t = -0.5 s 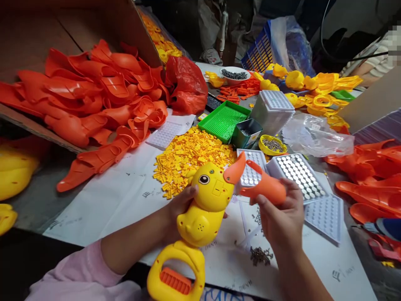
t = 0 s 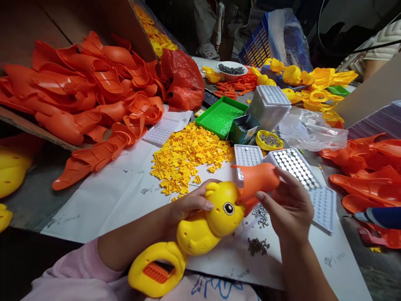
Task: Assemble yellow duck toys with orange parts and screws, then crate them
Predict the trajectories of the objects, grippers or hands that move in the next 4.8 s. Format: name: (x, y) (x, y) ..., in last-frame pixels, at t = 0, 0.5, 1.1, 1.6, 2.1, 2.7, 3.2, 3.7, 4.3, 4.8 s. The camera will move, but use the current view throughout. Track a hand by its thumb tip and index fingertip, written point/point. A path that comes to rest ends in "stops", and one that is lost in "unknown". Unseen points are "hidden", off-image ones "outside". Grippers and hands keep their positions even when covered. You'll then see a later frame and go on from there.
yellow duck toy with loop handle: (202, 230) (200, 231) (206, 241) (194, 214) (184, 192) (190, 193) (195, 200) (202, 214) (205, 216) (206, 217)
orange plastic beak piece: (257, 179) (243, 187) (247, 190) (226, 162) (210, 139) (215, 145) (220, 152) (228, 161) (226, 160) (224, 160)
translucent white plastic strip: hidden hidden hidden (224, 193) (224, 193) (246, 200) (252, 186) (272, 198) (257, 210) (254, 214)
left hand: (213, 206)/(225, 189) (221, 217)/(224, 186) (222, 256)/(217, 190) unknown
right hand: (256, 194)/(274, 170) (250, 197)/(254, 171) (242, 201)/(250, 175) (240, 212)/(232, 201) (241, 207)/(239, 212) (246, 195)/(247, 170) (267, 185)/(258, 183) (243, 194)/(239, 188) (239, 204)/(240, 202) (233, 199)/(237, 206)

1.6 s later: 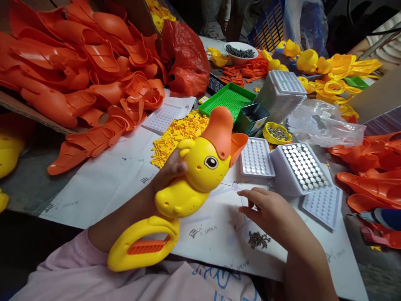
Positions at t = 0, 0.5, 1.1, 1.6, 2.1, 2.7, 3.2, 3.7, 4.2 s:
yellow duck toy with loop handle: (194, 204) (184, 183) (191, 184) (195, 191) (202, 206) (205, 208) (206, 209) (197, 203) (205, 213)
orange plastic beak piece: (233, 155) (215, 127) (221, 135) (227, 143) (236, 153) (233, 152) (231, 152) (228, 145) (232, 151)
translucent white plastic strip: (229, 187) (229, 187) (252, 195) (260, 181) (282, 195) (264, 206) (260, 211) (262, 214) (234, 232)
right hand: (243, 206)/(236, 194) (244, 201)/(241, 205) (252, 190)/(255, 164) (277, 180)/(266, 178) (249, 189)/(246, 183) (244, 199)/(246, 197) (239, 194)/(242, 201) (246, 186)/(252, 174) (240, 193)/(256, 163)

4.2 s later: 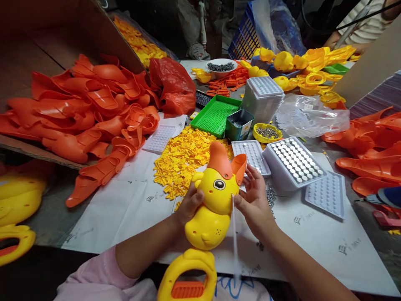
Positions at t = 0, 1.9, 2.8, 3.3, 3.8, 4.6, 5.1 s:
yellow duck toy with loop handle: (209, 222) (40, 222) (18, 227) (65, 209) stops
orange plastic beak piece: (219, 159) outside outside (15, 181) hidden hidden hidden
translucent white plastic strip: (236, 236) (33, 202) (41, 195) (55, 185) (55, 185) hidden hidden
left hand: (203, 191)/(215, 179) (43, 210)/outside (37, 254)/(15, 251) (236, 246)/(231, 238) (233, 240)/(231, 243) (218, 219)/(218, 220) (233, 230)/(238, 232)
right hand: (233, 196)/(246, 166) (243, 187)/(236, 175) (241, 191)/(241, 189) (251, 202)/(246, 196) (252, 197)/(249, 193) (275, 232)/(270, 234) (278, 216)/(277, 219)

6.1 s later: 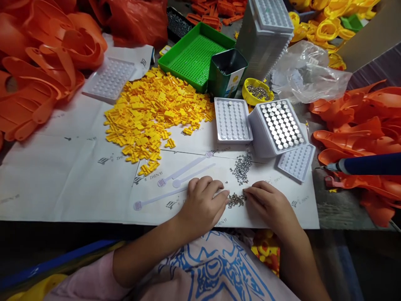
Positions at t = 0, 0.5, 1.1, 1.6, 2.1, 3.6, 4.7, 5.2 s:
left hand: (225, 199)/(229, 194) (233, 203)/(234, 189) (233, 204)/(233, 190) (234, 205)/(232, 191) (233, 204)/(232, 191) (218, 192)/(225, 184) (23, 240)/(1, 244) (102, 283)/(94, 281)
right hand: (249, 193)/(243, 191) (250, 190)/(243, 185) (252, 192)/(244, 187) (250, 187)/(246, 186) (246, 180)/(244, 181) (238, 182)/(241, 165) unknown

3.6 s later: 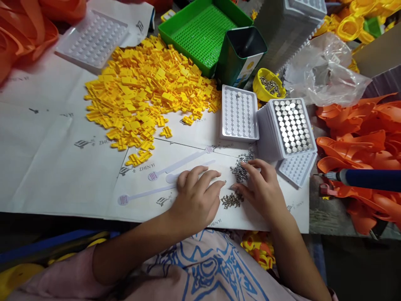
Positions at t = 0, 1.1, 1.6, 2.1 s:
left hand: (215, 192)/(224, 184) outside (78, 274)/(69, 271) outside

